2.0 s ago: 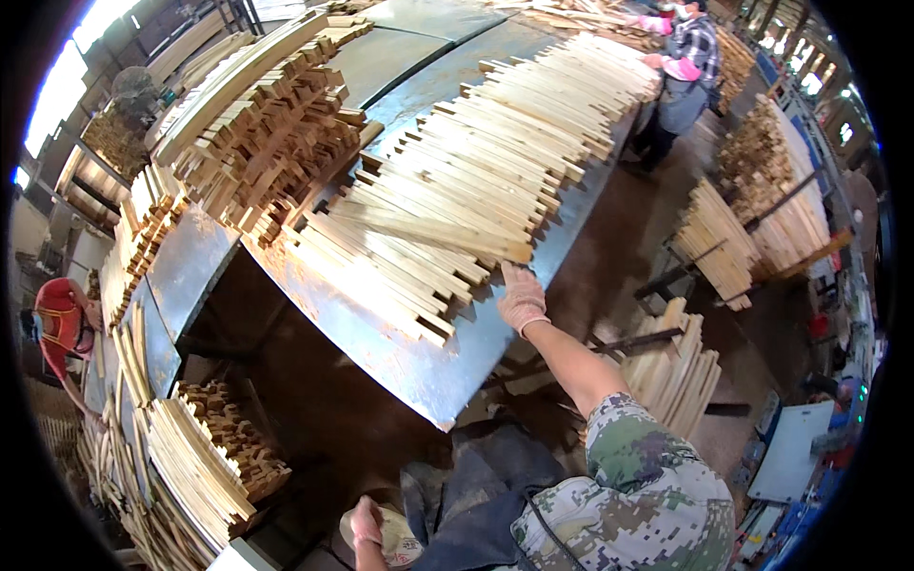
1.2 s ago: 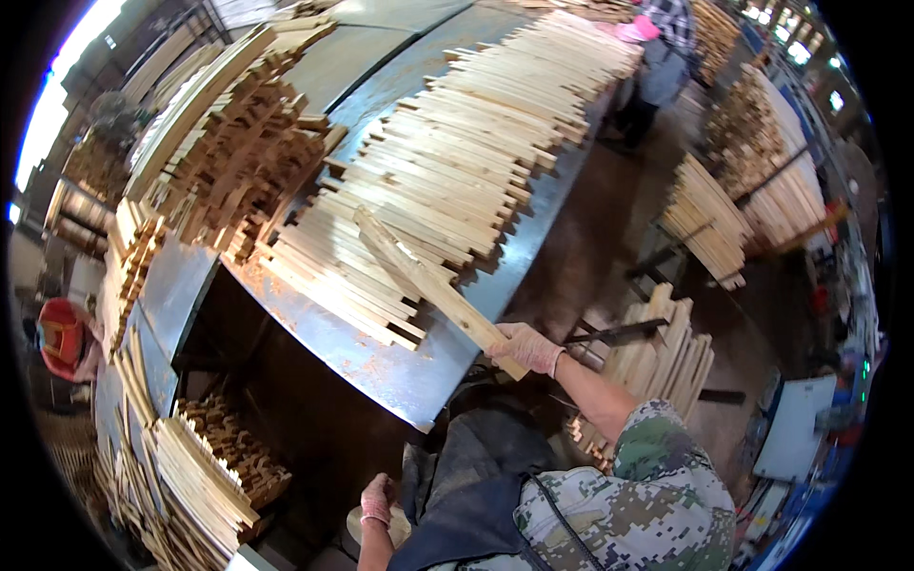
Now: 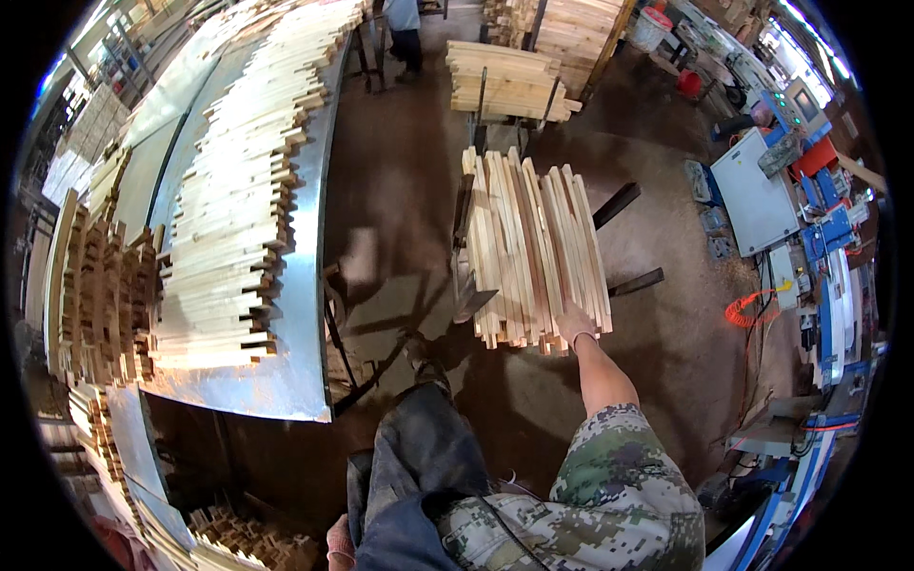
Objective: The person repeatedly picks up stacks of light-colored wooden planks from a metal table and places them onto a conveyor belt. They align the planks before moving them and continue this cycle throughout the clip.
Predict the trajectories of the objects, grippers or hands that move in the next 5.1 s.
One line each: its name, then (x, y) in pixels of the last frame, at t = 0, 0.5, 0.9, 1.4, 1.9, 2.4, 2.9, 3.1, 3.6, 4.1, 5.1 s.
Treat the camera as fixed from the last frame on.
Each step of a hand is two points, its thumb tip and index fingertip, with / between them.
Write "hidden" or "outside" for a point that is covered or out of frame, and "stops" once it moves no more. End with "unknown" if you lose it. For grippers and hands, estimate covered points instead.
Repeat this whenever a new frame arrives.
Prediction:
wide batch of wooden planks: (217, 295) (217, 295) (217, 295) (217, 295) (211, 298) (212, 311) (223, 338) (230, 349) (237, 371) (221, 491) outside
left hand: (353, 519)/(360, 519) (357, 497)/(363, 500) (330, 486)/(337, 486) (245, 410)/(246, 416) (235, 396)/(234, 401) (210, 403)/(212, 421) (238, 412)/(251, 417) (260, 421)/(268, 422) (267, 435)/(270, 431) (288, 545)/(289, 541) outside
right hand: (560, 319)/(569, 309) (553, 390)/(560, 389) (404, 331)/(408, 336) (292, 203)/(297, 180) (299, 216)/(304, 207) (236, 230)/(239, 215) (279, 262)/(283, 259) (293, 272)/(295, 271) (310, 263)/(311, 264) (217, 330)/(222, 323) outside

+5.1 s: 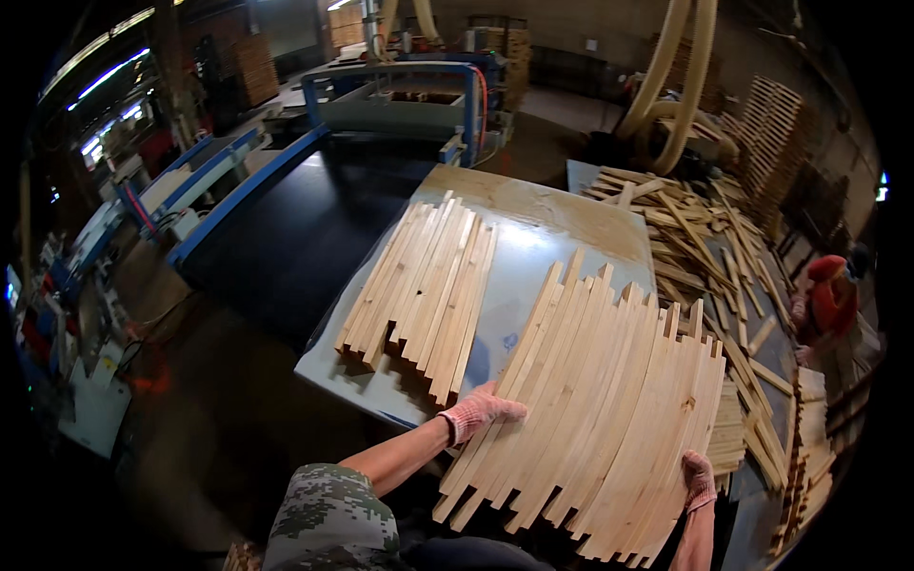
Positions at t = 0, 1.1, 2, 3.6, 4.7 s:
wide batch of wooden planks: (600, 414) (560, 323) (325, 240) (339, 235) hidden
small batch of wooden planks: (424, 290) (421, 275) (271, 221) hidden hidden
left hand: (524, 410)/(519, 393) (397, 276)/(369, 255) (276, 236)/(261, 228) (354, 314)/(373, 291) (670, 538)/(667, 533)
right hand: (687, 460)/(684, 462) (664, 356)/(666, 360) (432, 287)/(438, 284) (395, 401)/(404, 387) outside

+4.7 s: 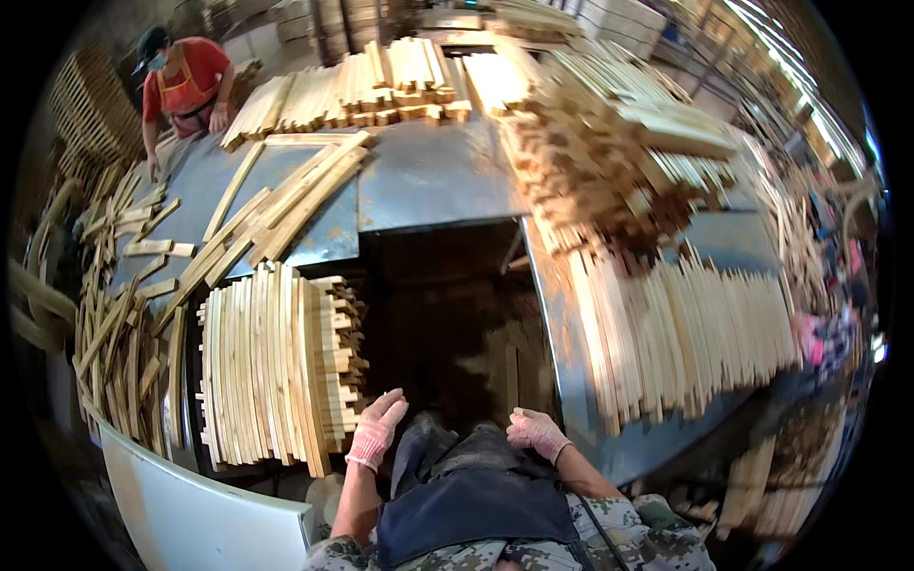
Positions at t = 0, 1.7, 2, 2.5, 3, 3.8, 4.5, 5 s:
narrow bundle of wooden planks: (426, 64) outside outside (414, 5) (417, 28) (415, 26) (411, 6) (393, 16)
pair of wooden planks: hidden (378, 65) (381, 63) (386, 65) (388, 83) (385, 79) (376, 80) (376, 80)
left hand: (405, 403)/(402, 391) (385, 93)/(372, 86) (388, 89)/(372, 81) (392, 91)/(375, 90) (380, 116)/(373, 122) (387, 112)/(376, 123) (359, 127)/(365, 140) (374, 112)/(375, 120)
right hand: (512, 417)/(521, 421) (431, 89)/(443, 78) (427, 90)/(440, 87) (425, 85)/(436, 88) (424, 110)/(433, 113) (413, 106)/(419, 104) (417, 105)/(420, 108) (429, 121)/(431, 128)

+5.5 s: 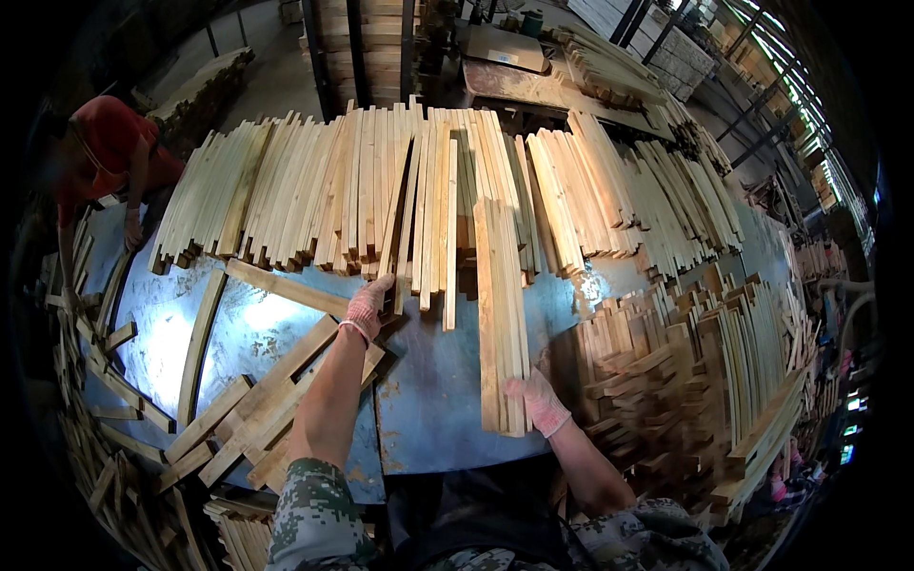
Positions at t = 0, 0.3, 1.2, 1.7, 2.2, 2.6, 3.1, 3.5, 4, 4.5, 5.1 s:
narrow bundle of wooden planks: (501, 317) (514, 321) (522, 341) (659, 354) (798, 386) (779, 405) (771, 421) stops
pair of wooden planks: (396, 221) (370, 257) (401, 240) (639, 313) (796, 350) (779, 370) (768, 388) stops
bundle of a few wooden planks: (433, 221) (433, 221) (433, 221) (433, 221) (433, 221) (433, 221) (433, 221) (433, 221) (449, 211) (442, 232) (321, 521)
left hand: (389, 275)/(392, 278) (377, 313)/(374, 315) (410, 352)/(404, 341) (574, 466)/(562, 419) (784, 392)/(781, 364) (760, 398)/(758, 376) (763, 420)/(756, 394) (646, 390)/(633, 351) (463, 264)/(412, 218) (453, 239)/(405, 217) (374, 539)/(314, 532)
right hand: (507, 383)/(499, 362) (513, 395)/(506, 370) (506, 424)/(506, 390) (582, 455)/(612, 399) (796, 397)/(779, 397) (772, 415)/(768, 418) (746, 477)/(764, 474) (720, 490)/(740, 465) (520, 404)/(520, 383) (510, 389)/(503, 384) (460, 395)/(457, 389)

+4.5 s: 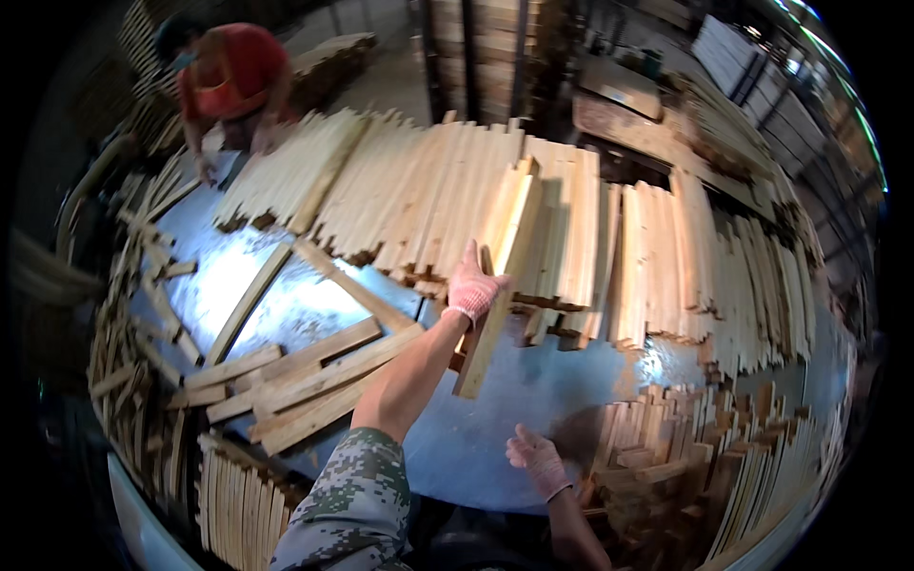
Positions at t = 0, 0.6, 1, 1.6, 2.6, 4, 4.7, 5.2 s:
bundle of a few wooden planks: (498, 271) (294, 480) (269, 538) (321, 553) (319, 548) (301, 532) stops
wide layer of wooden planks: (486, 207) (486, 207) (486, 207) (486, 207) (486, 207) (486, 207) (486, 207) (504, 222)
left hand: (507, 282)/(468, 246) (324, 519)/(280, 491) outside/(265, 565) outside/(301, 560) outside/(289, 556) (315, 515)/(278, 486) (386, 220)/(361, 210) (416, 224)/(402, 213)
right hand: (514, 441)/(512, 433) (464, 430)/(465, 423) (373, 487)/(379, 468) (347, 507)/(351, 496) (322, 478)/(331, 464) (427, 413)/(446, 395) (607, 257)/(628, 244) (583, 252)/(599, 237)

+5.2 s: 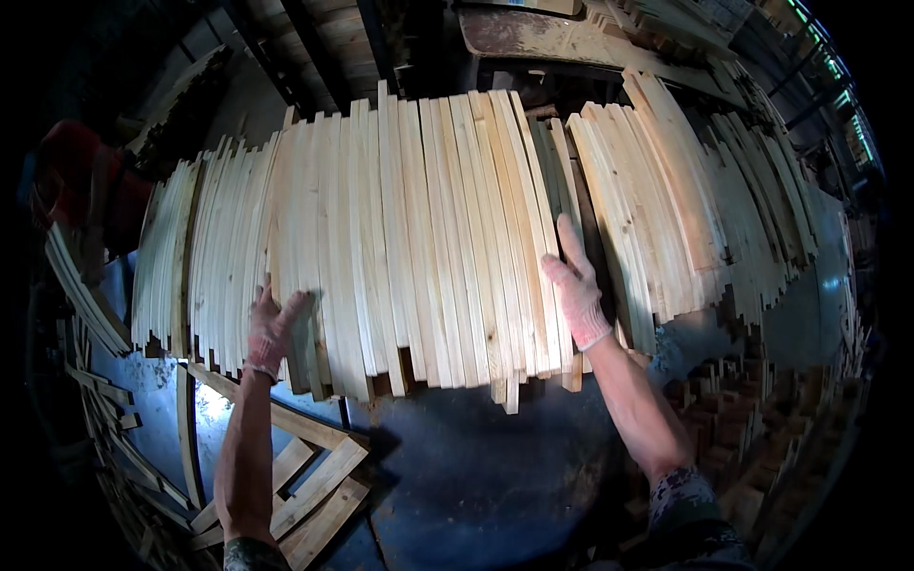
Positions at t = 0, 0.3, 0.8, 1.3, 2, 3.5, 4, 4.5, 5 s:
wide layer of wooden planks: (417, 246) (424, 339) (432, 396) (402, 450) outside hidden hidden hidden hidden
left hand: (301, 300)/(285, 280) (309, 398)/(295, 374) (324, 436)/(326, 407) (320, 505)/(314, 469) outside unknown
right hand: (548, 265)/(562, 224) (562, 396)/(584, 350) (549, 427)/(544, 412) (554, 453)/(547, 441) (357, 565)/(360, 553) unknown

